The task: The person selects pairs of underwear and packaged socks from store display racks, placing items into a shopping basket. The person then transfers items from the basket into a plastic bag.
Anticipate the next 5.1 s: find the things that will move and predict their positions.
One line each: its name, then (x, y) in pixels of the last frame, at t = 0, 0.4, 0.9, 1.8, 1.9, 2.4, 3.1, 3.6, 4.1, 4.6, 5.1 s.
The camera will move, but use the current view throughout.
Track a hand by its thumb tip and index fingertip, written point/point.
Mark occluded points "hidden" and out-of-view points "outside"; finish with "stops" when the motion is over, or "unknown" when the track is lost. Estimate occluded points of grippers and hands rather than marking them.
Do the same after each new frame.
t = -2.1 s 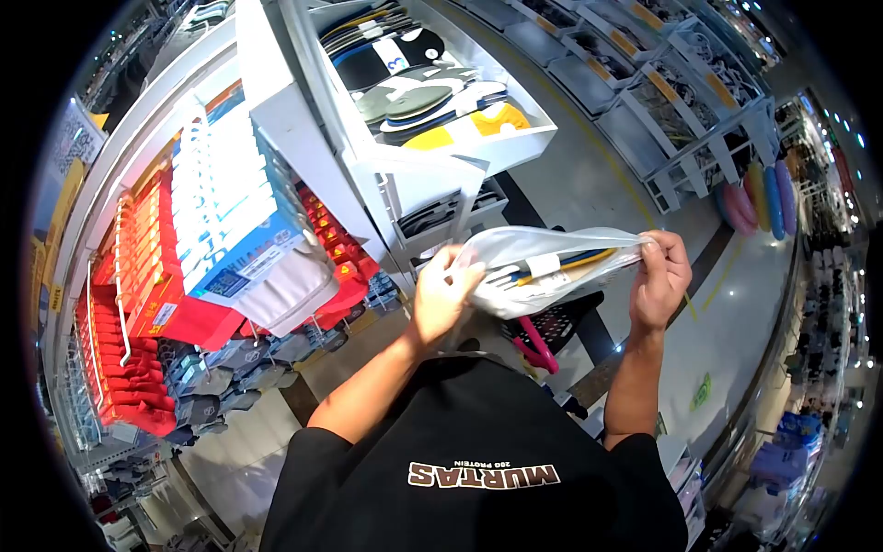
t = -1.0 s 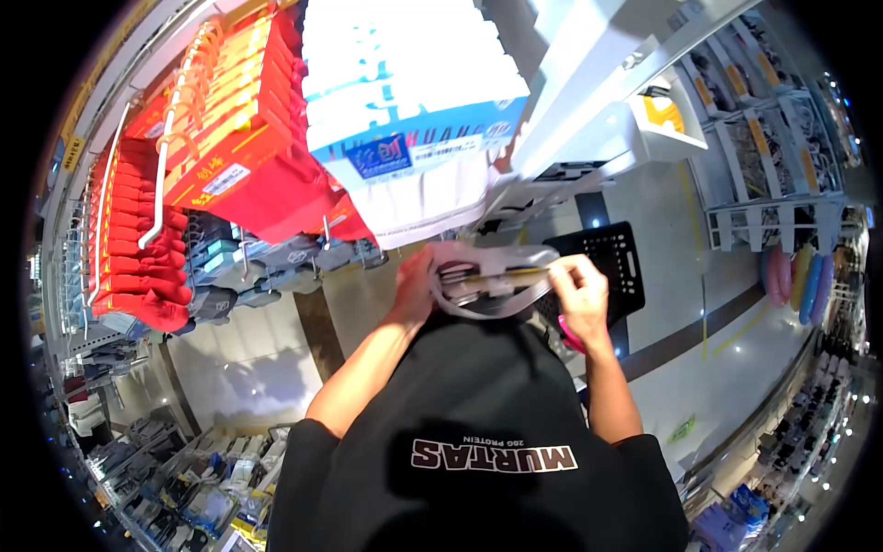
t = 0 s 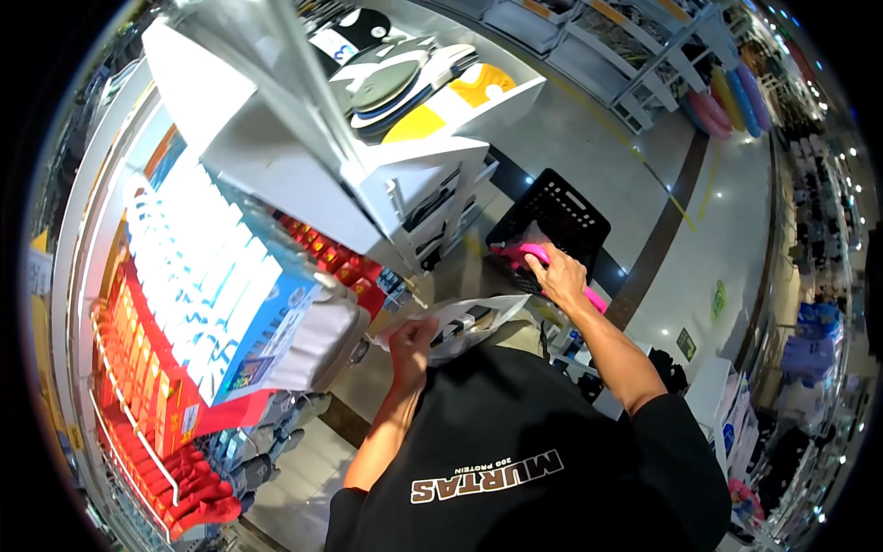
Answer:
translucent plastic bag of socks: (461, 326) (495, 309) (563, 249) (574, 176) (570, 167) (556, 160) (573, 155) (559, 158) (549, 186) (538, 203) (525, 211)
black shopping basket with pink handle: (550, 229) (565, 195) (558, 148) (518, 119) (520, 115) (514, 121) stops
gray-green, blue and yellow sock bundle: hidden hidden hidden hidden hidden hidden (556, 155) outside (360, 49) (382, 41) (382, 41)
left hand: (431, 322)/(434, 326) (467, 304)/(467, 310) (533, 242)/(530, 248) (552, 168)/(550, 180) (551, 160)/(548, 171) (555, 147)/(553, 158) (557, 151)/(557, 157) (553, 159)/(553, 165) (544, 200)/(544, 203) (528, 214)/(529, 216) (521, 213)/(523, 213)
right hand: (531, 257)/(541, 251) (569, 222)/(583, 220) (595, 163)/(605, 163) (582, 113)/(589, 106) (586, 103)/(590, 101) (569, 163)/(554, 159) (569, 138)/(559, 133) outside (377, 14)/(368, 41) outside (529, 196)/(518, 199)

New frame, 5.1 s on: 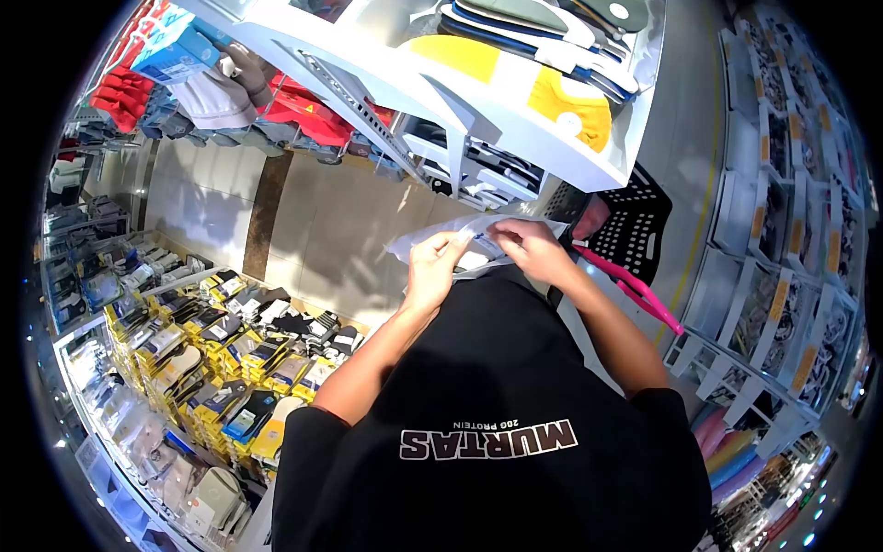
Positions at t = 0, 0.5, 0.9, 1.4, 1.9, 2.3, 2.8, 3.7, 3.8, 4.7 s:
translucent plastic bag of socks: (476, 241) (480, 243) (480, 235) (488, 243) (521, 243) (553, 252) (566, 289) (600, 320) (604, 323) (566, 303)
left hand: (465, 234)/(471, 240) (475, 230)/(480, 233) (462, 224)/(469, 226) (471, 228)/(477, 231) (502, 234)/(509, 244) (537, 264)/(531, 270) (547, 296)/(517, 261) (581, 293)/(576, 291) (592, 296)/(587, 291) (546, 280)/(541, 277)
right hand: (498, 240)/(492, 231) (481, 275)/(467, 250) (492, 242)/(490, 226) (497, 245)/(508, 232) (562, 264)/(560, 272) (566, 253)/(557, 269) (592, 289)/(594, 295) (625, 310)/(628, 310) (631, 311)/(635, 311) (599, 321)/(597, 312)

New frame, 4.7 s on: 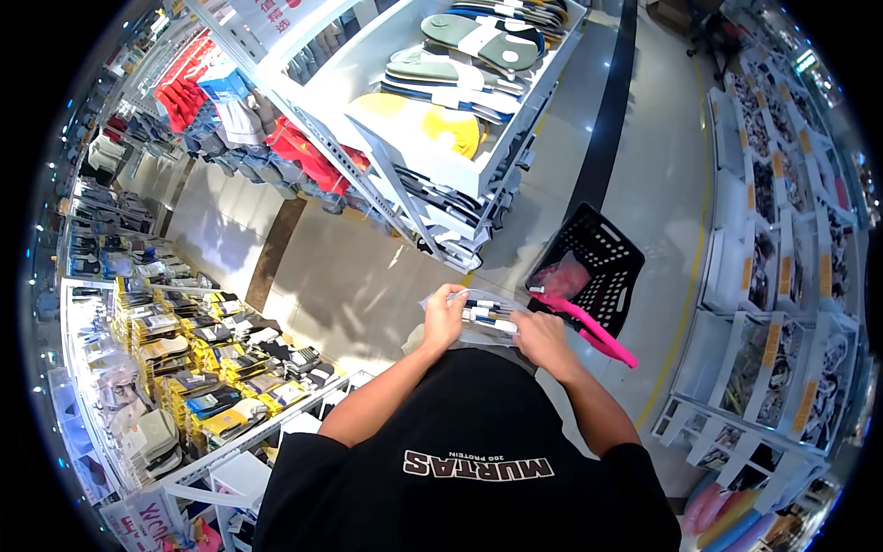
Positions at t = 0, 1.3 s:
translucent plastic bag of socks: (486, 316) (440, 269)
left hand: (466, 292)/(464, 291) (427, 251)/(428, 259)
right hand: (521, 335)/(519, 328) (444, 167)/(442, 166)

